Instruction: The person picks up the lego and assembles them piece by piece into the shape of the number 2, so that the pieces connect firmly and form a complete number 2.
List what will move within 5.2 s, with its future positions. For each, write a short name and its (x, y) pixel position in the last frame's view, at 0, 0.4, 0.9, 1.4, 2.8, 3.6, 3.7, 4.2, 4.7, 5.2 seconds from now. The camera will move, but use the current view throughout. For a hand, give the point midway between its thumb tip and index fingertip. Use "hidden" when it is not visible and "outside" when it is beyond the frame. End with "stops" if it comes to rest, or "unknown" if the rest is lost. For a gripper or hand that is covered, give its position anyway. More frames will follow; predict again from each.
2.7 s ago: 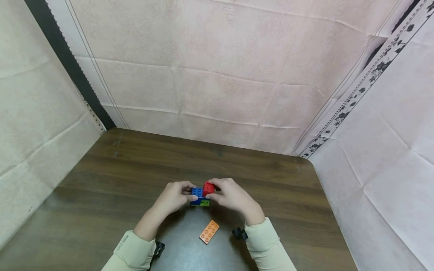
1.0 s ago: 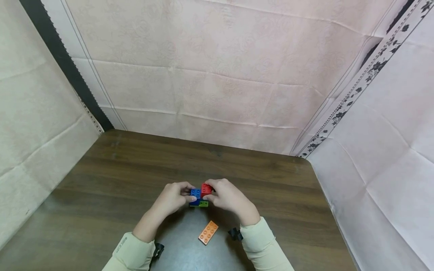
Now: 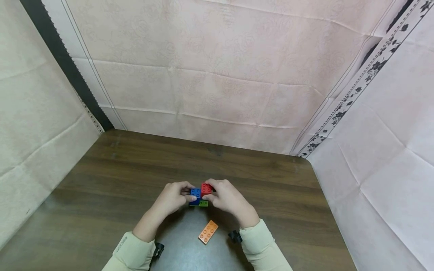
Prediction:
flat orange lego plate: (208, 232) (208, 232) (208, 232) (208, 232) (208, 232) (208, 232) (208, 232) (207, 229) (205, 226) (206, 218)
right hand: (202, 193) (201, 192) (201, 192) (201, 192) (203, 191) (206, 219) (206, 224) (206, 231) (204, 228) (204, 221)

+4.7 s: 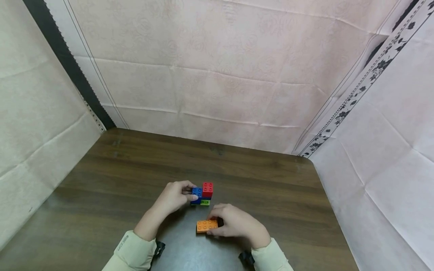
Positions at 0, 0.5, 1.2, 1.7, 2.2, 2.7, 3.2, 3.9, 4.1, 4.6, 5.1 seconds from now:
flat orange lego plate: (207, 226) (208, 218) (207, 212) (206, 205) (208, 185) (207, 180) (204, 185) stops
right hand: (206, 228) (206, 220) (206, 215) (204, 209) (207, 188) (207, 183) (203, 187) stops

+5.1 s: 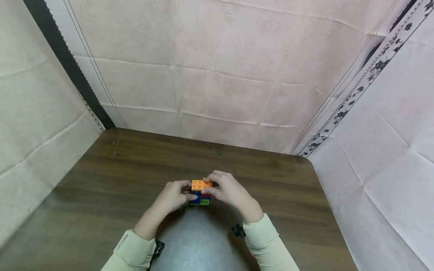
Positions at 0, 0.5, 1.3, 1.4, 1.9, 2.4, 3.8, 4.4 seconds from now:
flat orange lego plate: (201, 185) (202, 185) (202, 185) (202, 185) (202, 185) (202, 185) (205, 183) (211, 183)
blue and green lego stack: (199, 199) (200, 199) (200, 199) (199, 198) (199, 199) (199, 199) (202, 202) (203, 208)
right hand: (201, 187) (201, 187) (201, 188) (201, 188) (201, 187) (203, 187) (209, 189) (215, 191)

